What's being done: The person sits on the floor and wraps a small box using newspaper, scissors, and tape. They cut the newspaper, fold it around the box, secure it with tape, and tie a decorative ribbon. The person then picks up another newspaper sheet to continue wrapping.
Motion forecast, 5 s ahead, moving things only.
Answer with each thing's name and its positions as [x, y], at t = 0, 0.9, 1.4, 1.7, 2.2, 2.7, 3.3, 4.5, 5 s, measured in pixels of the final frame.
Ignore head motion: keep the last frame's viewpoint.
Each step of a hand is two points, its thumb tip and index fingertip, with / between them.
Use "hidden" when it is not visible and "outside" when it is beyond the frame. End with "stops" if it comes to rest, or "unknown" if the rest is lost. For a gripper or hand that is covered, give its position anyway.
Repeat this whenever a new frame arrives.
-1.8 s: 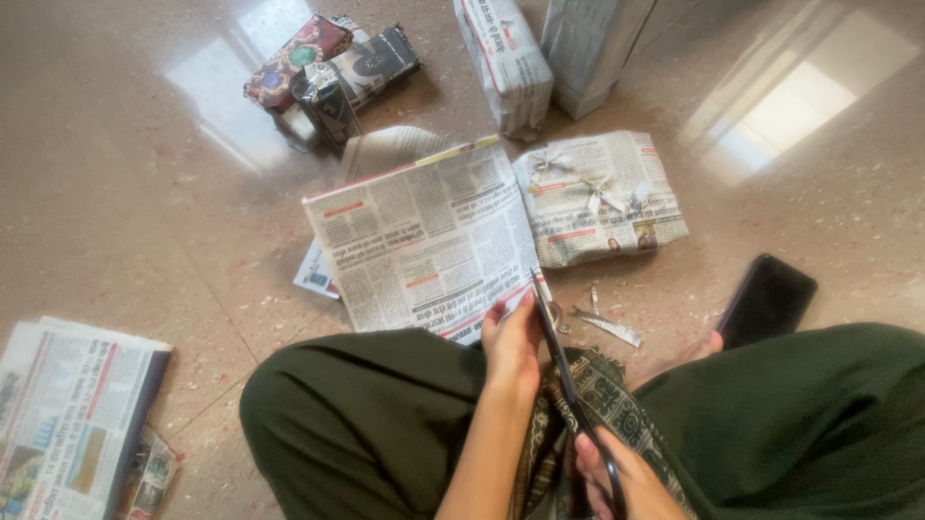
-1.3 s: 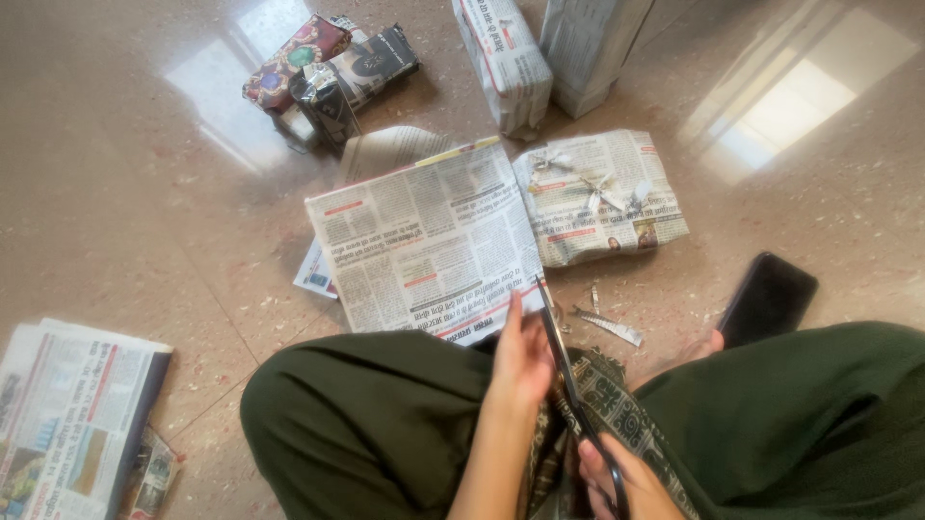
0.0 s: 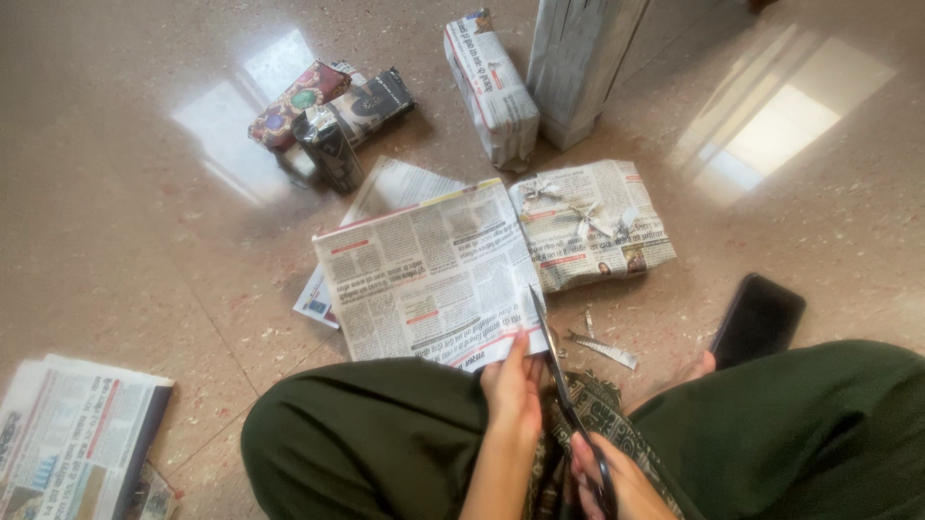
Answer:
large black-handled scissors: [568, 400] [566, 382] [565, 377] [561, 373] [558, 359] [555, 343] [552, 331] [545, 299] [540, 289]
left hand: [520, 336]/[518, 331] [523, 342]/[523, 336] [526, 344]/[525, 339] [527, 345]/[527, 340] [526, 348]/[527, 342] [528, 347]/[532, 343] [529, 353]/[537, 348] [532, 357]/[539, 349] [533, 359]/[537, 347]
right hand: [575, 438]/[574, 465] [574, 413]/[574, 439] [575, 399]/[574, 429] [572, 394]/[574, 425] [566, 377]/[566, 409] [564, 359]/[563, 394] [561, 344]/[563, 380] [552, 311]/[547, 346] [549, 297]/[548, 332]

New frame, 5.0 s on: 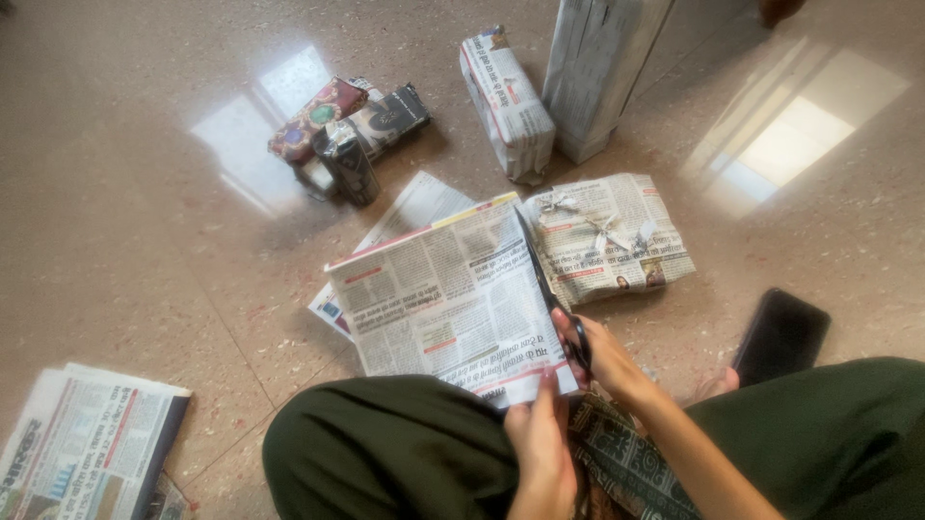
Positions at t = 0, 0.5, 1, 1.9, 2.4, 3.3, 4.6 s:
large black-handled scissors: [554, 303] [549, 291] [548, 279] [569, 347] [695, 377] [649, 282] [650, 283]
folded newspaper sheet with red advert: [444, 302] [448, 306] [450, 307] [423, 298] [412, 300] [422, 299] [425, 301]
thin newspaper strip: hidden hidden hidden hidden hidden [529, 303] [527, 331]
left hand: [547, 375]/[550, 362] [547, 377]/[550, 363] [545, 381]/[547, 367] [500, 269]/[506, 270] [510, 221]/[510, 225] [529, 290]/[528, 291] [513, 295]/[518, 310]
right hand: [563, 312]/[562, 347] [559, 301]/[564, 335] [557, 293]/[565, 325] [581, 373]/[586, 402] [739, 399]/[733, 425] [690, 285]/[714, 297] [698, 285]/[718, 291]

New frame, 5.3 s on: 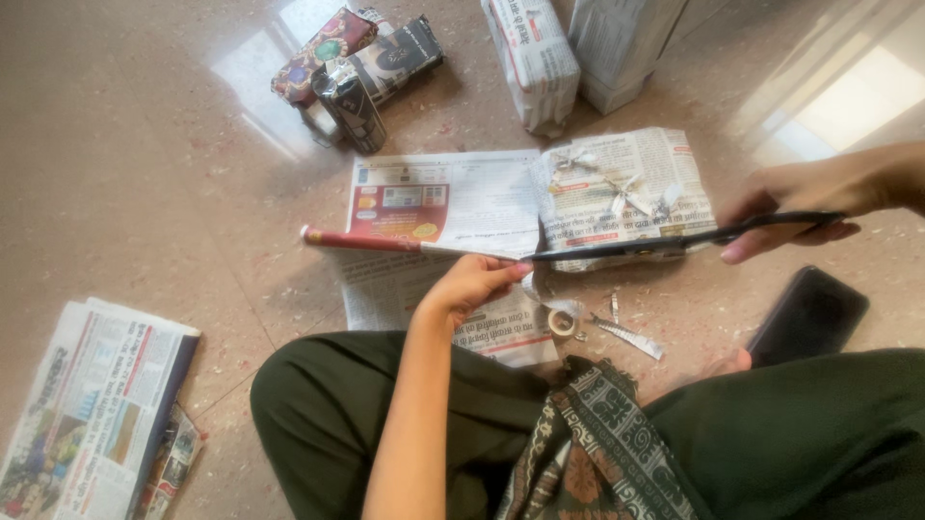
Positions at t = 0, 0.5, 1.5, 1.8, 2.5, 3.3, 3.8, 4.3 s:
large black-handled scissors: [689, 238] [789, 198] [768, 170] stops
thin newspaper strip: [535, 290] [551, 264] [602, 254] [574, 299] [536, 340] hidden hidden [570, 352]
left hand: [527, 270]/[523, 280] [527, 245]/[532, 231] [569, 228]/[545, 189] [522, 259]/[563, 264] [509, 283]/[551, 251] [529, 309]/[562, 276] [527, 307]/[560, 294] [553, 295]/[571, 278]
right hand: [733, 252]/[759, 249] [805, 236]/[823, 249] [637, 295]/[619, 284] [612, 300]/[607, 318] [553, 333]/[540, 290] [522, 313]/[518, 261] [539, 269]/[541, 246] [575, 356]/[567, 331]

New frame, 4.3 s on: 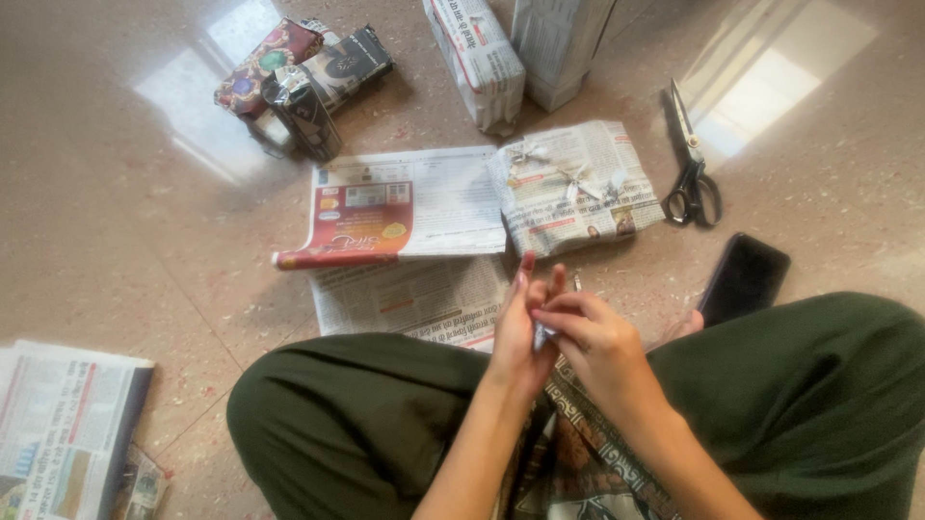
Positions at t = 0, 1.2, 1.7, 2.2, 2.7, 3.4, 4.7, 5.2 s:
thin newspaper strip: [542, 334] [552, 281] [562, 296] [564, 294] [567, 292] [554, 289] [538, 280] [546, 331]
left hand: [520, 284]/[535, 266] [551, 289]/[570, 277] [561, 298]/[581, 292] [559, 294]/[576, 292] [533, 277]/[538, 277] [522, 273]/[519, 268] [446, 255]/[416, 249] [572, 314]/[577, 320]
right hand: [548, 334]/[538, 312] [570, 313]/[562, 288] [574, 310]/[569, 276] [572, 307]/[569, 289] [589, 303]/[588, 288] [591, 311]/[578, 305] [646, 302]/[629, 312] [666, 287]/[663, 310]

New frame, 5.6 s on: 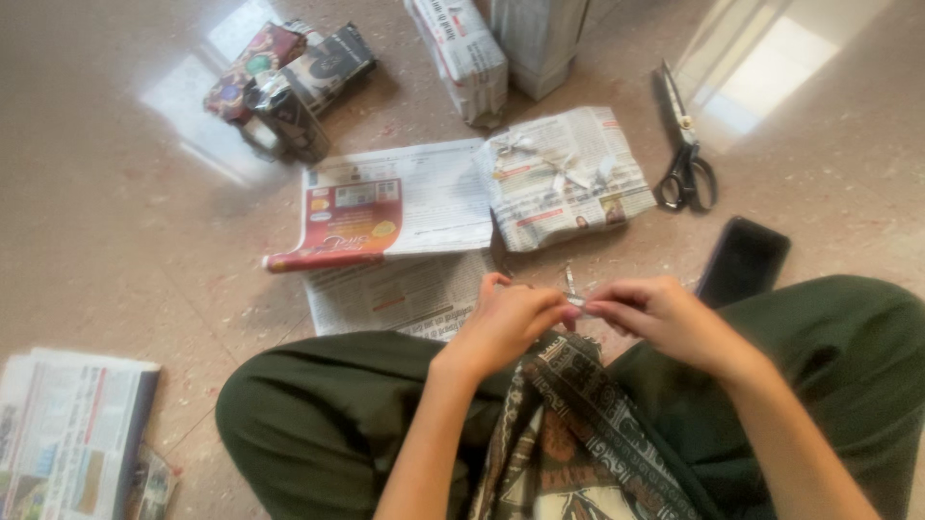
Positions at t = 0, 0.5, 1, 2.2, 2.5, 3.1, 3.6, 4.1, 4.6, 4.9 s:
thin newspaper strip: [574, 302] [570, 292] [569, 284] [575, 282] [581, 291] [576, 290] [570, 295] [566, 290] [570, 284] [576, 286]
left hand: [567, 313]/[568, 318] [541, 293]/[541, 313] [537, 274]/[568, 281] [559, 292]/[562, 283] [567, 298]/[576, 288] [567, 297]/[557, 289] [561, 287]/[564, 287] [552, 281]/[558, 288] [576, 299]/[569, 288] [578, 299]/[570, 283]
right hand: [599, 319]/[587, 312] [601, 301]/[590, 309] [617, 268]/[600, 277] [590, 284]/[581, 278] [587, 288]/[578, 280] [573, 300]/[567, 295] [585, 289]/[577, 286] [574, 299]/[572, 291] [595, 289]/[591, 285] [599, 292]/[600, 285]

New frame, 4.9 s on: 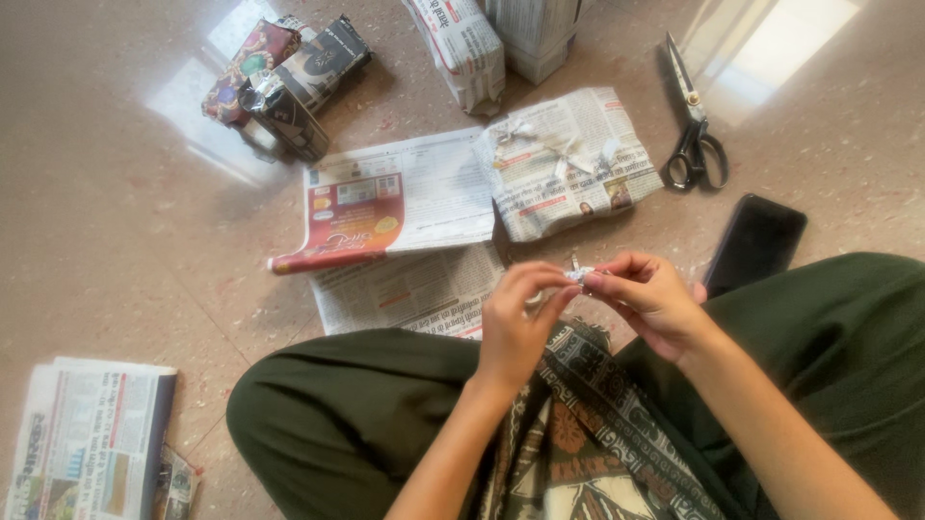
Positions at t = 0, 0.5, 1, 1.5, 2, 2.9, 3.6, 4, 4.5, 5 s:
thin newspaper strip: [574, 277] [564, 286] [574, 283] [579, 294] [581, 295] [561, 293] [564, 284] [559, 299] [563, 284] [554, 277]
left hand: [575, 291]/[567, 275] [576, 299]/[569, 276] [560, 281]/[562, 275] [571, 298]/[571, 288] [578, 307]/[577, 299] [573, 302]/[568, 292] [563, 293]/[567, 289] [569, 304]/[568, 298] [561, 296]/[566, 289] [552, 287]/[551, 286]
right hand: [599, 281]/[599, 274] [599, 287]/[598, 280] [597, 286]/[596, 286] [597, 300]/[598, 291] [597, 302]/[607, 290] [588, 299]/[576, 276] [589, 293]/[581, 273] [588, 306]/[580, 296] [588, 293]/[578, 280] [583, 293]/[581, 274]

